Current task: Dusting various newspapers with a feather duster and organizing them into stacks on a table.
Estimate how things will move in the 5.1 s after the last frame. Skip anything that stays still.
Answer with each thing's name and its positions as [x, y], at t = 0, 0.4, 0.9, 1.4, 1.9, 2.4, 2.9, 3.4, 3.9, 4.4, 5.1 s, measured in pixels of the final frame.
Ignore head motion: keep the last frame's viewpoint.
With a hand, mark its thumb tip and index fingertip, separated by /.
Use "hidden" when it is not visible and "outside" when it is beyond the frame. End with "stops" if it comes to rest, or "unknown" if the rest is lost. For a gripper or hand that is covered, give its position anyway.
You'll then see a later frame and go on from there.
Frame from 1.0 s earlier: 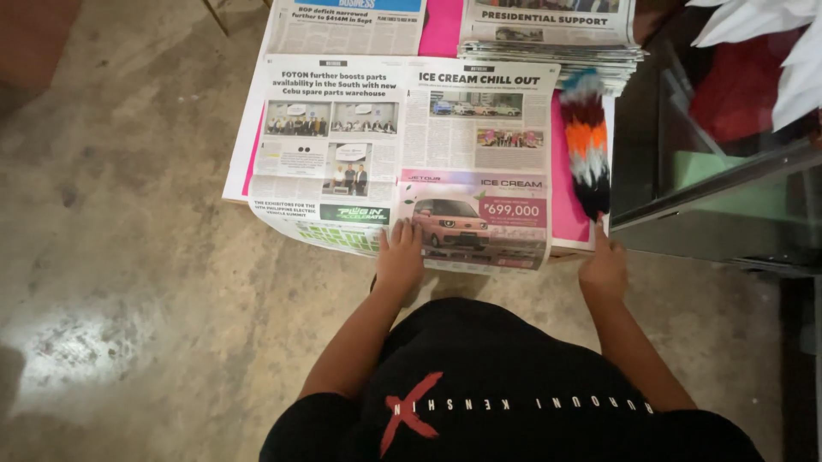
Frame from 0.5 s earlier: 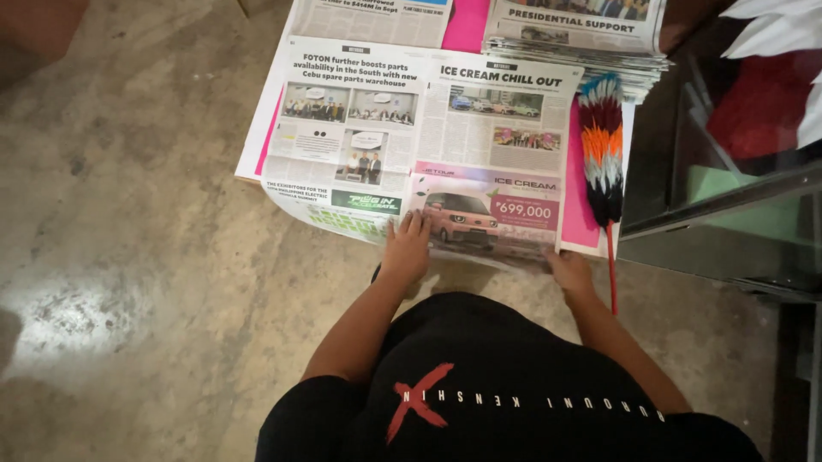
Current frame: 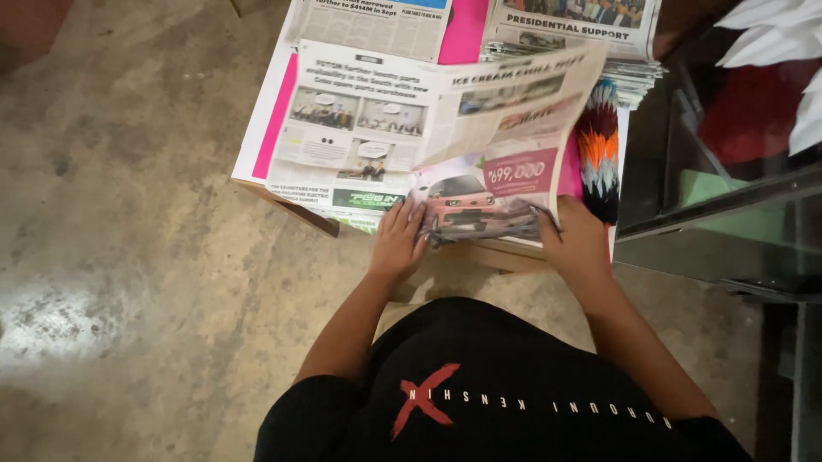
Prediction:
multicolored feather duster: [600, 164] [600, 164] [600, 164] [600, 164] [600, 164] [600, 164] [600, 164] [600, 164] [600, 164] [599, 165] [548, 169]
newspaper with car advertisements: [426, 144] [421, 132] [429, 126] [429, 132] [375, 128] [388, 136] [395, 135] [421, 149] [436, 164] [430, 160] [430, 160]
left hand: [427, 239]/[422, 204] [432, 213]/[429, 182] [425, 202]/[428, 169] [428, 223]/[432, 189] [359, 160]/[374, 151] [302, 202]/[276, 194] [324, 228]/[322, 228] [445, 271]/[452, 266] [407, 258]/[415, 226] [411, 259]/[423, 229] [411, 256]/[428, 230]
right hand: [542, 214]/[544, 200] [586, 190]/[586, 183] [583, 230]/[585, 228] [546, 211]/[550, 186] [395, 219]/[374, 183] [450, 244]/[467, 251] [466, 237]/[467, 238] [527, 161]/[552, 138] [499, 240]/[499, 212] [597, 263]/[607, 269] [537, 285]/[547, 251]

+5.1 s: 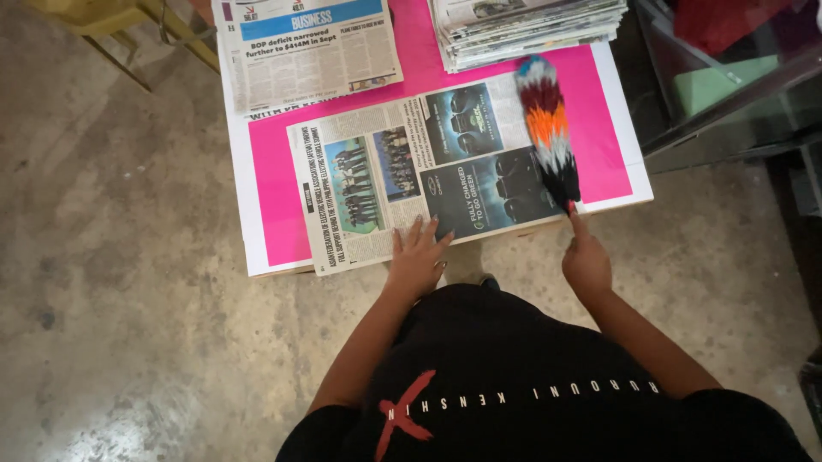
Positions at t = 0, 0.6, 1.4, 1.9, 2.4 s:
multicolored feather duster: [550, 139] [354, 128] [379, 184] [238, 186] [226, 183]
newspaper with car advertisements: [428, 171] [428, 171] [428, 171] [428, 171] [434, 154]
left hand: [443, 266]/[450, 235] [397, 225]/[397, 216] [344, 266]/[340, 258] [260, 272]/[241, 264] [306, 232]/[292, 208]
right hand: [576, 247]/[573, 210] [455, 219]/[446, 187] [474, 213]/[466, 187] [455, 212]/[472, 186] [444, 218]/[436, 213]

